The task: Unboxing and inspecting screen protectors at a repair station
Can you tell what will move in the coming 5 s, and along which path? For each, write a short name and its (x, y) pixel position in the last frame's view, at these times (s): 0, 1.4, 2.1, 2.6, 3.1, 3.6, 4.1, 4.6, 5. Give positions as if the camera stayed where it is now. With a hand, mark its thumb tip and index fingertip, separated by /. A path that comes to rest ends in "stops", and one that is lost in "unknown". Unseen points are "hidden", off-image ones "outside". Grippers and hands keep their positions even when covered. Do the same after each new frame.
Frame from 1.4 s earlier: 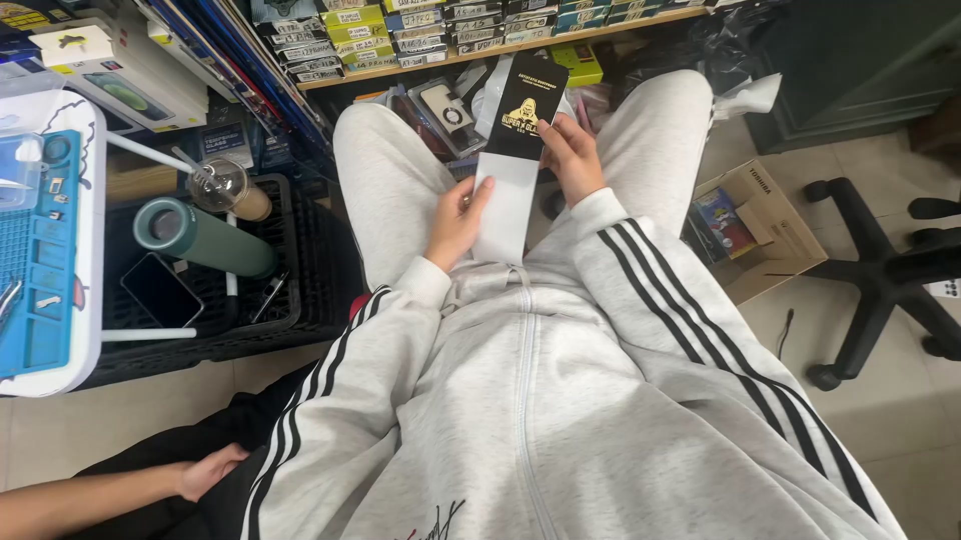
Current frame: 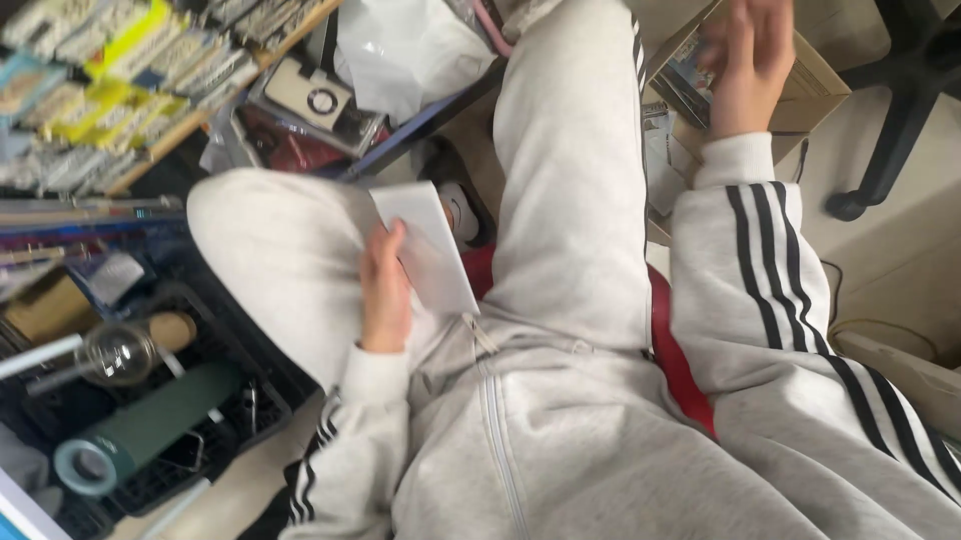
stack of white protector sleeves: (425, 247) (459, 220) (499, 194) (521, 192) (520, 155) (491, 178) (476, 189) (476, 187) (463, 197)
single white protector sleeve: hidden hidden hidden hidden hidden (651, 147) (649, 148) (651, 143) (705, 107)
anti-static tempered glass box with handwritten label: hidden (658, 117) (658, 117) (658, 117) (648, 153) hidden hidden hidden hidden
left hand: (396, 225)/(403, 209) (454, 201)/(457, 203) (444, 194)/(482, 144) (519, 197)/(565, 201) (521, 177)/(524, 134) (473, 166)/(473, 154) (458, 170)/(465, 161) (455, 166)/(466, 159) (441, 170)/(457, 149)
right hand: (736, 6)/(734, 6) (641, 189)/(649, 188) (532, 224)/(543, 166) (685, 88)/(697, 82) (621, 183)/(677, 167) (634, 175)/(655, 168) (629, 173)/(658, 167) (631, 158)/(654, 158) (714, 117)/(721, 120)

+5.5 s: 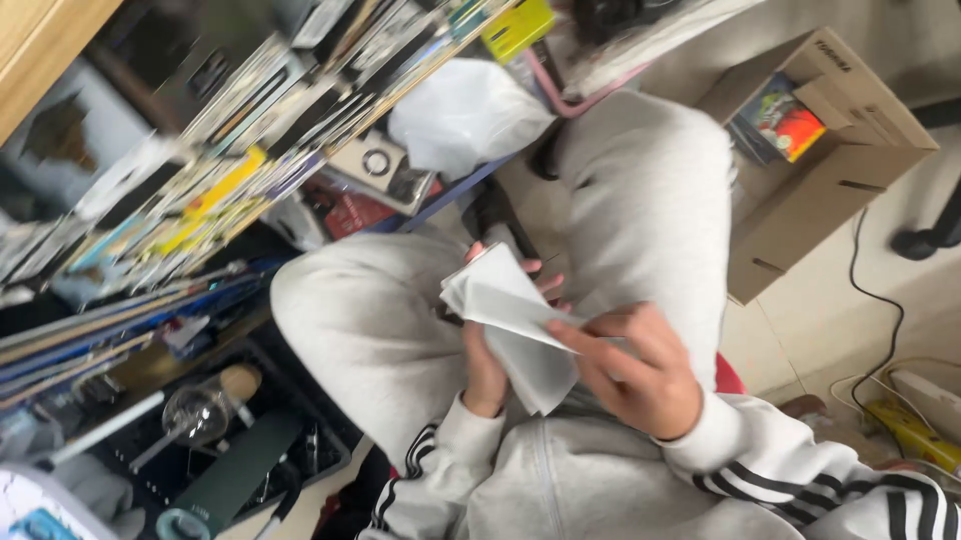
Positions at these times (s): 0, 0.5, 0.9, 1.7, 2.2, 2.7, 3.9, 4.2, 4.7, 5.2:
stack of white protector sleeves: (510, 327) (495, 335) (515, 337) (530, 309) (521, 326) (352, 339) (297, 340) (276, 333) hidden hidden
anti-static tempered glass box with handwritten label: hidden hidden hidden (667, 209) (759, 195) (612, 208) (472, 320) (454, 312) (448, 293) (458, 300)
left hand: (486, 294)/(479, 248) (437, 326)/(486, 258) (453, 301)/(480, 263) (473, 279)/(540, 273) (477, 293)/(491, 254) (283, 336)/(291, 268) (244, 347)/(244, 301) (267, 345)/(260, 298) (332, 361)/(322, 279) (319, 350)/(322, 287)
right hand: (583, 343)/(559, 330) (514, 359)/(499, 321) (811, 144)/(811, 133) (664, 223)/(682, 207) (773, 218)/(796, 206) (656, 149)/(608, 163) (465, 283)/(499, 303) (447, 275)/(461, 284) (444, 274)/(426, 303) (456, 283)/(435, 317)

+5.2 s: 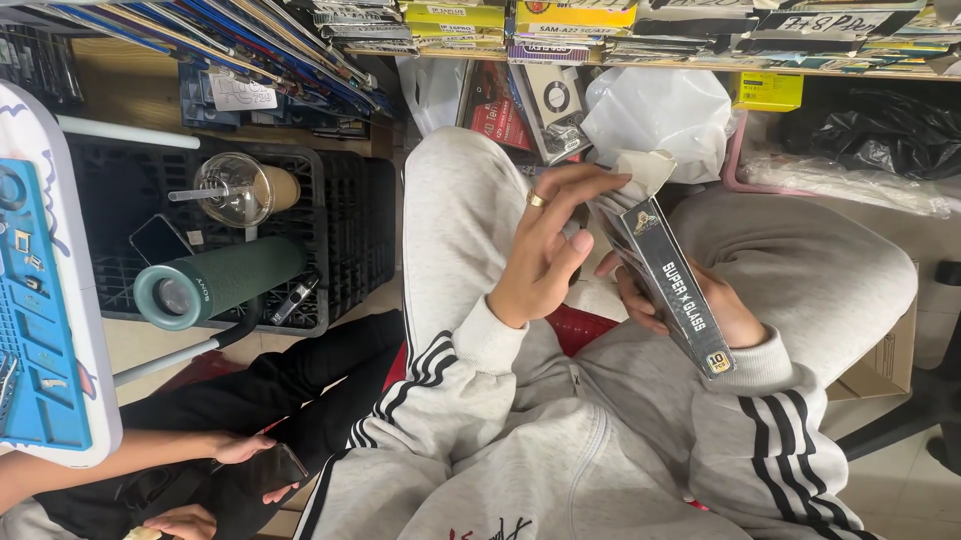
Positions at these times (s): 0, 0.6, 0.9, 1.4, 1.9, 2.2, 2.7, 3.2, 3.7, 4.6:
anti-static tempered glass box with handwritten label: (664, 273) (657, 273) (624, 273) (626, 290) (633, 302) (632, 304) (635, 295) (620, 239) (706, 217) (823, 327)
left hand: (584, 234)/(617, 182) (577, 206)/(588, 145) (590, 216)/(599, 183) (616, 228)/(634, 209) (623, 234)/(638, 224) (631, 240)/(638, 243) (642, 263)/(644, 217) (553, 182)/(546, 167) (567, 195)/(523, 133) (492, 160)/(474, 108)
right hand: (664, 258)/(604, 271) (664, 264)/(635, 266) (705, 232)/(660, 214) (651, 244)/(662, 204) (701, 228)/(668, 209) (713, 229)/(665, 226) (725, 233)/(686, 203) (727, 213)/(659, 201) (743, 243)/(755, 205) (875, 366)/(835, 347)

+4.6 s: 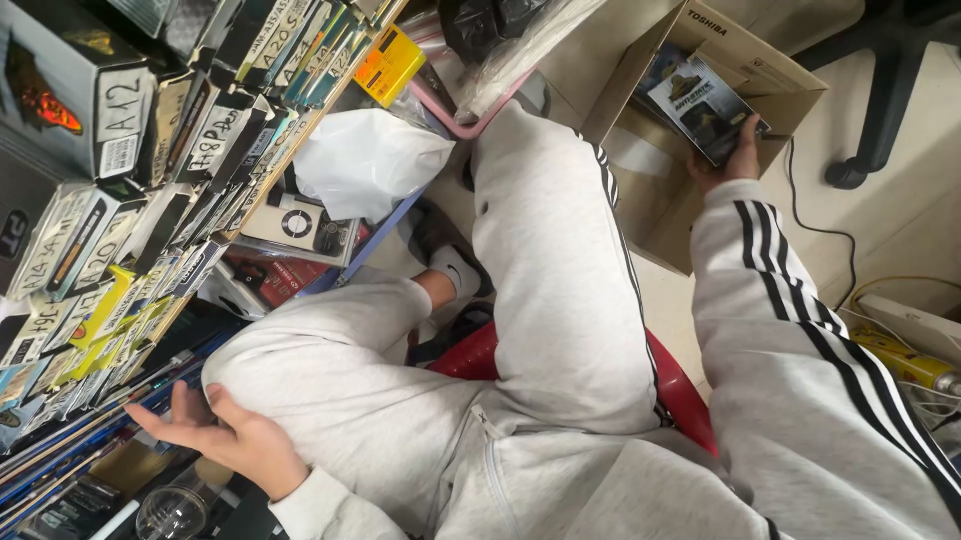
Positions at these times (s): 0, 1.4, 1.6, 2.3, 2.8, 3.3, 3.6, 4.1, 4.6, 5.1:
anti-static tempered glass box with handwritten label: (703, 110) hidden hidden hidden hidden hidden (667, 93) stops
anti-static tempered glass box: hidden hidden hidden (53, 424) (271, 347) (374, 220) (365, 227) stops
left hand: (208, 391)/(124, 410) (184, 387)/(174, 367) (76, 440)/(135, 380) (113, 462)/(144, 426) (288, 423)/(324, 420) (319, 301)/(339, 272) (327, 298)/(345, 283) (325, 287)/(330, 272) (338, 294)/(324, 273) (345, 291)/(317, 269)
right hand: (757, 111)/(726, 119) (436, 152)/(431, 147) (421, 143)/(415, 137) (589, 13)/(579, 6) (371, 320)/(354, 284) (422, 210)/(414, 181) (393, 235)/(389, 196) (383, 245)/(379, 207) stops

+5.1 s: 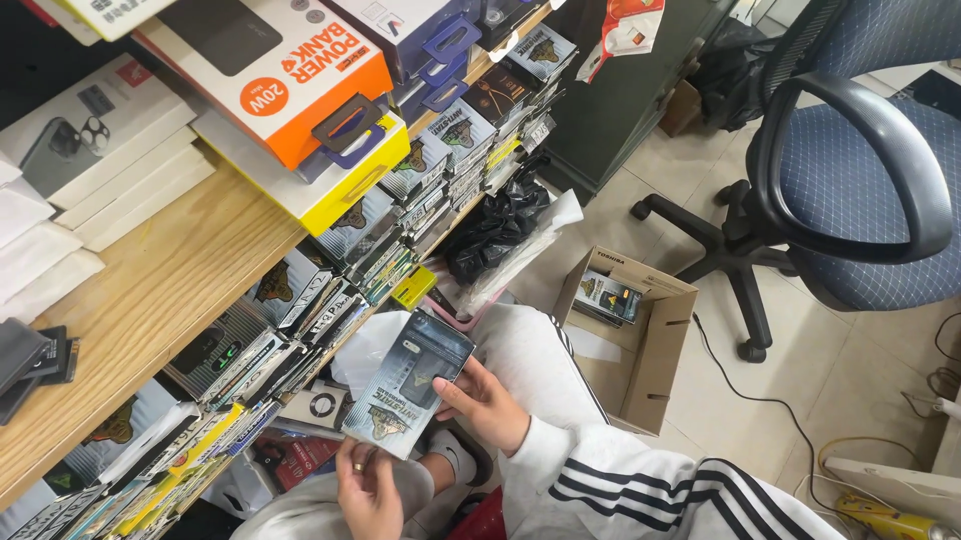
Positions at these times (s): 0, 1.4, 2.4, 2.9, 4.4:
anti-static tempered glass box: (408, 384) (402, 412) (598, 291) (617, 384) (581, 338)
stack of white sleeved screen protectors: hidden hidden (372, 451) (385, 479) (389, 477)
left hand: (382, 452)/(359, 433) (354, 455)/(360, 432) (332, 466)/(320, 454) (346, 454)/(362, 454) (357, 457)/(355, 438)
right hand: (437, 384)/(431, 359) (414, 446)/(406, 413) (616, 286)/(608, 282) (607, 364)/(611, 373) (349, 406)/(341, 397)

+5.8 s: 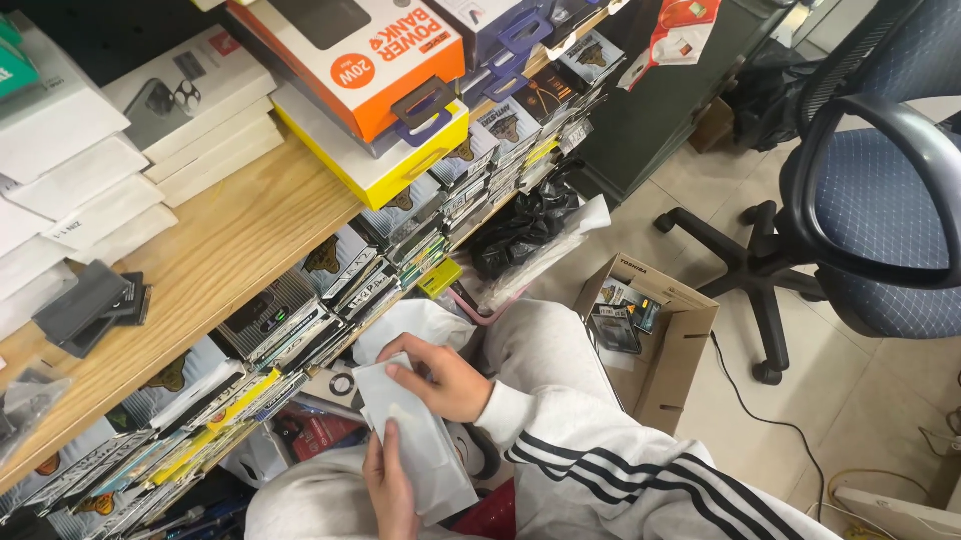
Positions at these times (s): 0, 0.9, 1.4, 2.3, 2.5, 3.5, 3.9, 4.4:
stack of white sleeved screen protectors: (414, 438) (425, 446) (421, 460) (413, 458) (410, 456) (402, 445) stops
black Super X Glass screen protector: hidden (412, 342) (399, 376) (386, 375) (381, 374) (378, 368) stops
left hand: (387, 426)/(388, 417) (409, 432)/(419, 426) (389, 433)/(406, 433) (380, 432)/(388, 414) (376, 431)/(380, 410) (378, 427)/(397, 455) (375, 428)/(394, 453) (368, 427)/(389, 448)
right hand: (389, 367)/(384, 361) (420, 328)/(407, 324) (405, 347)/(409, 350) (398, 377)/(373, 336) (404, 441)/(362, 426) (384, 431)/(354, 413) (392, 388)/(364, 361) (400, 417)/(366, 399)

